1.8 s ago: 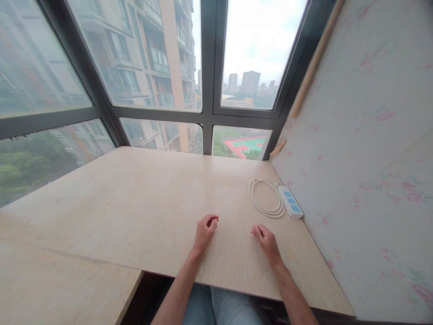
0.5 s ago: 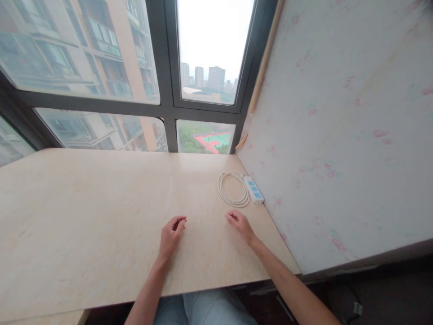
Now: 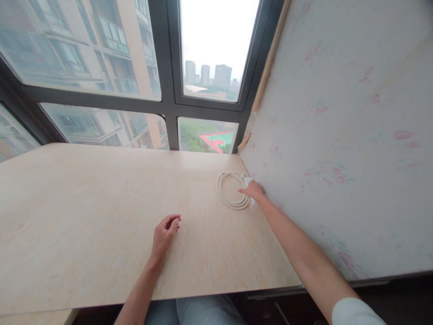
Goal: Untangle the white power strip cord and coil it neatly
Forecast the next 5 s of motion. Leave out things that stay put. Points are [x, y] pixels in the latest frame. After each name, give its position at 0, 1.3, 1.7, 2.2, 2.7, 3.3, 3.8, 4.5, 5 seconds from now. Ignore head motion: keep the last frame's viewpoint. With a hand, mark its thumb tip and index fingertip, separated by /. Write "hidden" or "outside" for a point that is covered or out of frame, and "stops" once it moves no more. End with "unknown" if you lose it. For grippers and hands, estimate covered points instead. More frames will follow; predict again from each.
white power strip with cord: [251, 190] [178, 207] [182, 205] [185, 209] [186, 207] [185, 210] [180, 215] [183, 221] [192, 216]
left hand: [179, 218]/[181, 217] [147, 232]/[147, 225] [155, 235]/[157, 228] [147, 238]/[140, 228] [135, 245]/[140, 230] [125, 244]/[123, 238] [132, 241]/[136, 231] [152, 238]/[145, 223] [85, 237]/[83, 232]
right hand: [240, 190]/[252, 184] [181, 211]/[183, 201] [185, 206]/[185, 200] [167, 224]/[170, 224] [184, 218]/[177, 216] [176, 228]/[182, 226] [185, 198]/[194, 203] [221, 164]/[223, 168] [248, 163]/[248, 166]

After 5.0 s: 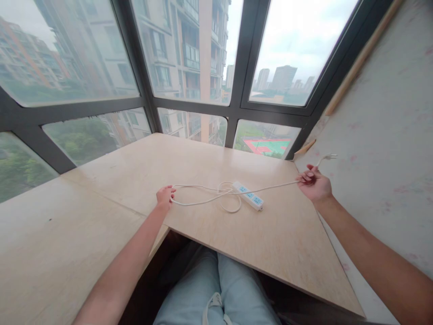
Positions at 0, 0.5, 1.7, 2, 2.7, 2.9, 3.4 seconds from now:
left hand: [175, 190]/[174, 186] [151, 186]/[151, 183] [210, 199]/[213, 198] [210, 193]/[210, 194] [212, 195]/[210, 192] [216, 200]/[213, 199] [212, 199]/[212, 200]
right hand: [310, 164]/[310, 167] [312, 173]/[312, 172] [267, 190]/[261, 194] [291, 190]/[282, 189] [266, 210]/[261, 215] [252, 210]/[255, 221] [232, 218]/[236, 228]

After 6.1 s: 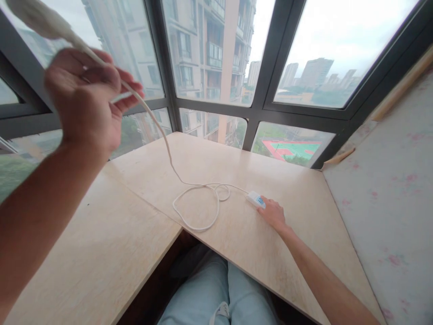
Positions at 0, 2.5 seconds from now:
white power strip with cord: [260, 203] [235, 173]
left hand: [121, 79]/[114, 56] [203, 180]/[203, 177]
right hand: [259, 207]/[262, 197] [305, 240]/[303, 236]

